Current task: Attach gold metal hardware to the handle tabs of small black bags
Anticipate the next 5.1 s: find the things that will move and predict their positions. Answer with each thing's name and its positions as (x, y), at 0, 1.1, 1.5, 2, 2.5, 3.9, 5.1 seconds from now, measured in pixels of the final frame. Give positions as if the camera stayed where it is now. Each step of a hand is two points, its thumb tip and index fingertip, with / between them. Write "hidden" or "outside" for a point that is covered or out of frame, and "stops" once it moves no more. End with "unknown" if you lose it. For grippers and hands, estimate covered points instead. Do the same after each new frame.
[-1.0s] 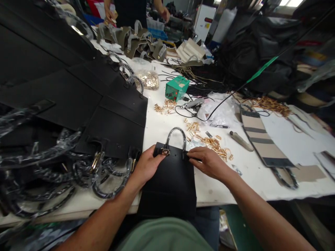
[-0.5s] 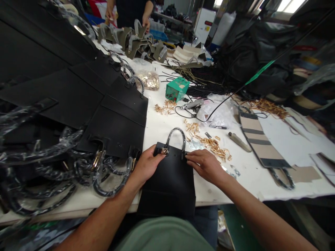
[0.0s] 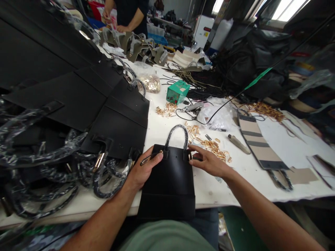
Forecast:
left hand: (163, 154)/(165, 145) (162, 153)/(165, 145) (163, 152)/(165, 145) (163, 151)/(166, 146) (163, 151)/(165, 145) (161, 148)/(160, 151) unknown
right hand: (191, 162)/(187, 147) (195, 163)/(191, 151) (191, 162)/(189, 151) (192, 161)/(189, 154) (191, 158)/(187, 150) (190, 136)/(188, 135) (169, 122)/(167, 120)

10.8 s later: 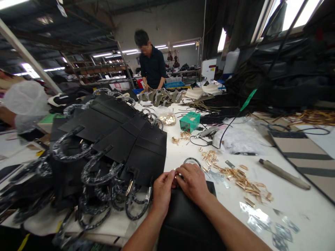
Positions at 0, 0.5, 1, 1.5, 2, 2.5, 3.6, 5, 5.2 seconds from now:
black bag panel with wrapped handles: (186, 222) (191, 224) (193, 226) (193, 229) (187, 232) (187, 225) (185, 224) (187, 227) (187, 228)
small gold metal fitting: (175, 173) (177, 177) (179, 181) (178, 186) (176, 187) stops
small gold metal fitting: hidden hidden (218, 156) (202, 185) (194, 189) (194, 187) stops
left hand: (173, 173)/(177, 176) (180, 185)/(177, 171) (179, 174)/(180, 173) (180, 177)/(188, 181) (176, 178)/(186, 182) (174, 177)/(186, 184) stops
right hand: (177, 175)/(176, 173) (190, 168)/(188, 169) (223, 157)/(215, 158) (203, 192)/(196, 185) (198, 191)/(196, 190) (194, 186)/(196, 185) (192, 190)/(191, 188) (194, 193)/(192, 193) (195, 192)/(193, 192)

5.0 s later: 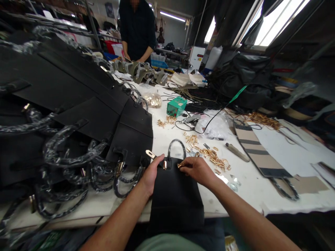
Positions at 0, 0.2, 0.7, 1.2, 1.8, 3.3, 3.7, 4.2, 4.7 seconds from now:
black bag panel with wrapped handles: (176, 195) (178, 197) (179, 194) (175, 193) (172, 196) (173, 198) (170, 196) (174, 196) (183, 195)

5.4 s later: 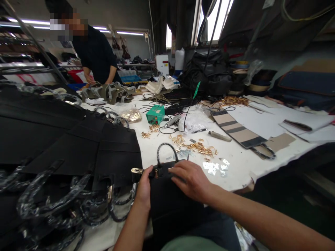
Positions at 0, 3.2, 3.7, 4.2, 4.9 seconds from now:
black bag panel with wrapped handles: (174, 204) (249, 125) stops
black bag panel with wrapped handles: (118, 153) (158, 163) (157, 177) (157, 192) (174, 200)
right hand: (173, 181)/(168, 173) (155, 142)/(148, 135) unknown

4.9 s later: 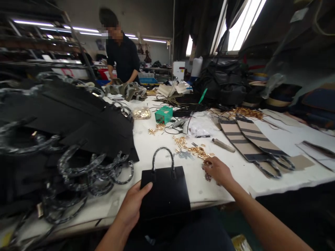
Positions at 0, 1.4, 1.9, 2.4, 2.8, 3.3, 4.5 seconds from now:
black bag panel with wrapped handles: (165, 194) (176, 186) (162, 208) (147, 216) (155, 207) (160, 212) (154, 205)
small gold metal fitting: (207, 162) (214, 165) (216, 239) outside outside hidden (160, 169)
left hand: (153, 183)/(155, 178) outside (113, 207)/(115, 188) (120, 180)/(122, 166) (130, 181)/(128, 171) (148, 183)/(136, 171) (140, 180)/(142, 176)
right hand: (204, 165)/(204, 163) (221, 167)/(215, 160) (215, 237)/(207, 222) outside/(163, 248) outside outside (161, 177)/(158, 176)

